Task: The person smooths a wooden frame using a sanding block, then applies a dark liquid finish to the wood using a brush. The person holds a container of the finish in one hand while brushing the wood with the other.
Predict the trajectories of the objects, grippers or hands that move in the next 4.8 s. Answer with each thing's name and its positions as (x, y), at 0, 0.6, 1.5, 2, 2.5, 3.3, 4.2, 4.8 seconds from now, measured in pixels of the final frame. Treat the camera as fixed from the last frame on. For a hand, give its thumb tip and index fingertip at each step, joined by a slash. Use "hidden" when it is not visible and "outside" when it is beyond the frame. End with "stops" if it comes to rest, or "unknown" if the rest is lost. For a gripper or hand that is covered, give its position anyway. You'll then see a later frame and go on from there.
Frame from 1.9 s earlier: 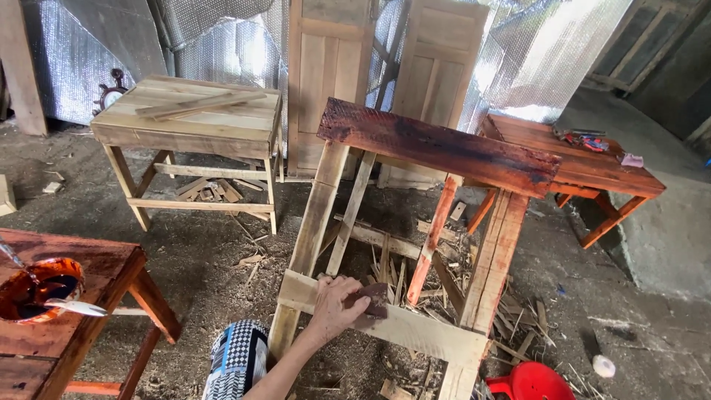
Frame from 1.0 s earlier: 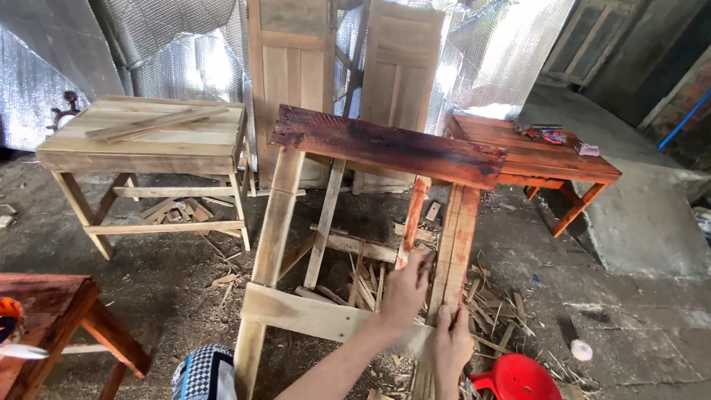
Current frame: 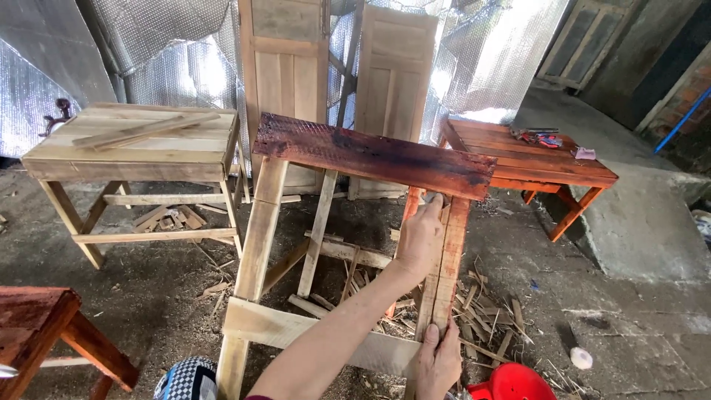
brown sandpaper piece: (435, 201) (433, 251) (382, 328) (413, 336) (276, 314) (258, 312) (420, 361) (390, 366)
left hand: (433, 227)/(439, 200) (430, 263)/(439, 250) (374, 336)/(382, 323) (273, 323)/(240, 281) (257, 341)/(227, 296) (256, 341)/(231, 298) (315, 327)/(302, 321) (314, 331)/(302, 326)
right hand: (434, 329)/(448, 316) (442, 331)/(451, 317) (435, 333)/(456, 312) (402, 344)/(407, 337) (287, 328)/(268, 312) (260, 339)/(236, 317) (407, 372)/(408, 355) (390, 393)/(391, 361)

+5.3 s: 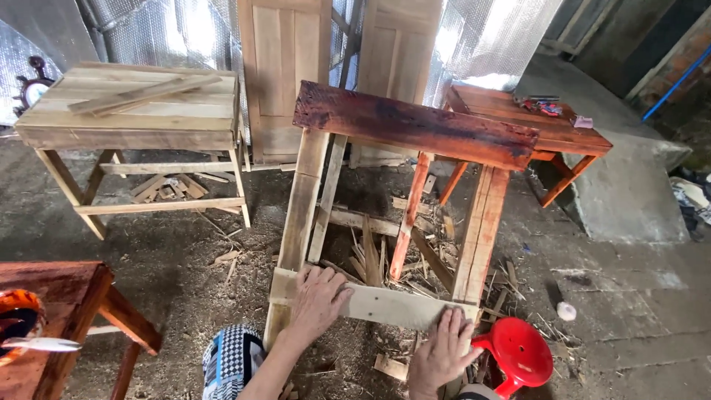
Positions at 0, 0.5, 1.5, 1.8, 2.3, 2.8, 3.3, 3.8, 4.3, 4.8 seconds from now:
brown sandpaper piece: (449, 320) (435, 309) (433, 321) (431, 335) (489, 240) (488, 241) (476, 296) (470, 294) (479, 250) (488, 202)
left hand: (352, 291)/(344, 290) (356, 296)/(342, 297) (339, 308)/(335, 307) (337, 309)/(336, 306) (337, 310)/(336, 304) (342, 314)/(336, 309) stops
right hand: (435, 340)/(444, 307) (425, 326)/(421, 299) (414, 342)/(428, 315) (428, 375)/(415, 324) (487, 261)/(476, 237) (486, 257)/(479, 240) (488, 323)/(466, 281) (459, 301)/(460, 281) (474, 268)/(480, 232) (476, 218)/(480, 201)

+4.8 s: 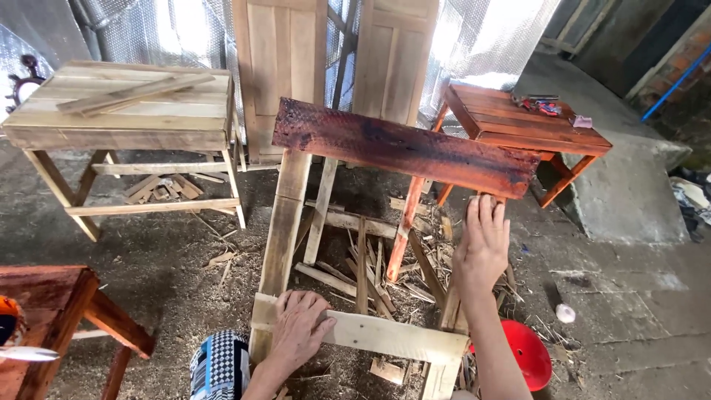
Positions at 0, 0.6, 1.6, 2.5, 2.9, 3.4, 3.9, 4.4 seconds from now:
brown sandpaper piece: (480, 207) hidden (421, 341) (356, 373) (326, 387) (291, 306) (292, 310) (318, 317)
left hand: (334, 322)/(326, 321) (335, 322)/(327, 321) (329, 320)/(332, 309) (291, 335)/(297, 325) (325, 394)/(324, 368) (297, 310)/(296, 295) (309, 320)/(307, 338) (318, 332)/(330, 323)
right hand: (468, 223)/(472, 206) (475, 291)/(472, 253) (414, 371)/(399, 328) (380, 371)/(374, 346) (340, 381)/(334, 368) (429, 332)/(431, 322) (428, 327)/(424, 318) (428, 328)/(424, 318)

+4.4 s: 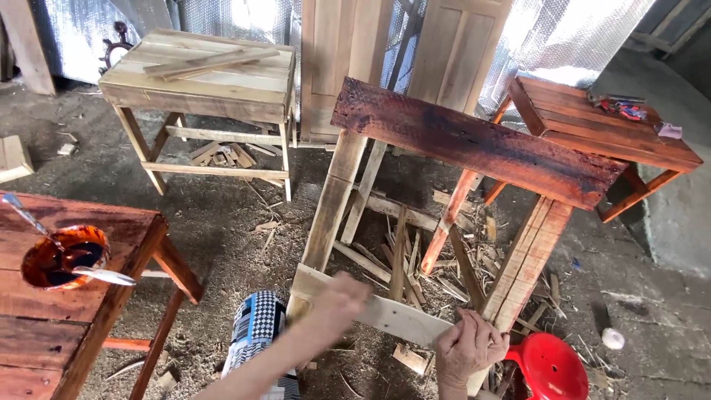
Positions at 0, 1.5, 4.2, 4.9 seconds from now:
brown sandpaper piece: (355, 291) (345, 298) outside outside
orange bowl of dark stain with spoon: (66, 257) (66, 257) (24, 271) (30, 261)
left hand: (353, 305)/(366, 299) (341, 306)/(355, 299) (33, 292)/(38, 307) (53, 284)/(50, 290)
right hand: (463, 321)/(460, 311) (467, 330)/(461, 314) (340, 313)/(339, 278) (86, 239)/(88, 241)

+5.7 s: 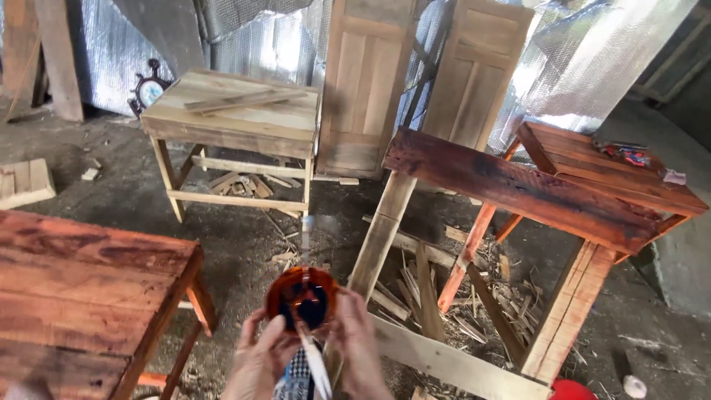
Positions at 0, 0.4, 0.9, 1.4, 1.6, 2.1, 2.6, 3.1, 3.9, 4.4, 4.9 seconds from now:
orange bowl of dark stain with spoon: (302, 301) (418, 335) (438, 353) (435, 350) (434, 347) (428, 346) (361, 340) (279, 324) (286, 319) (290, 320) (292, 317)
white-handled brush: (313, 358) (412, 383) (515, 384) (515, 392) outside (554, 397) (460, 305) (411, 276) (452, 223) (461, 207) (454, 206)
left hand: (281, 321)/(269, 309) (396, 345)/(380, 330) (419, 364)/(400, 341) (416, 363)/(393, 335) (415, 360)/(394, 335) (411, 359)/(391, 333) (347, 358)/(330, 337) (261, 351)/(238, 335) (268, 344)/(247, 329) (270, 342)/(250, 328) (271, 339)/(250, 325)
right hand: (345, 298)/(331, 290) outside (553, 397)/(554, 398) (543, 392)/(538, 390) outside (590, 387)/outside (491, 318)/(486, 314) (433, 272)/(430, 276) (462, 229)/(458, 236) (477, 217)/(475, 212) (463, 212)/(462, 207)

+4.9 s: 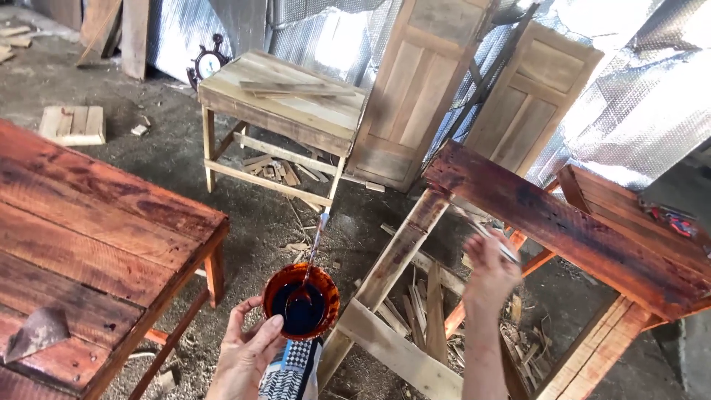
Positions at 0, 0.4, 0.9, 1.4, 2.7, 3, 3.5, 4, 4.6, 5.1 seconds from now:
orange bowl of dark stain with spoon: (301, 301) (308, 298) (316, 299) (306, 296) (313, 299) (315, 300) (316, 304) (313, 305) (313, 303) (305, 302)
white-handled brush: (484, 231) (474, 252) (490, 241) (488, 236) (452, 303) (435, 316) (429, 294) (409, 263) (375, 309) (384, 293)
left hand: (277, 317)/(260, 299) (283, 315)/(267, 297) (291, 316)/(274, 296) (284, 313)/(265, 295) (290, 314)/(271, 299) (292, 319)/(274, 298) (292, 321)/(273, 301) (287, 322)/(270, 300) (288, 319)/(270, 302) (279, 316)/(258, 303)
right hand: (493, 239)/(492, 233) (485, 252)/(480, 250) (494, 245)/(490, 247) (487, 243)/(484, 243) (464, 315)/(462, 316) (449, 333)/(439, 324) (427, 326)/(432, 305) (387, 293)/(413, 277) (362, 328)/(377, 312) (362, 306)/(387, 293)

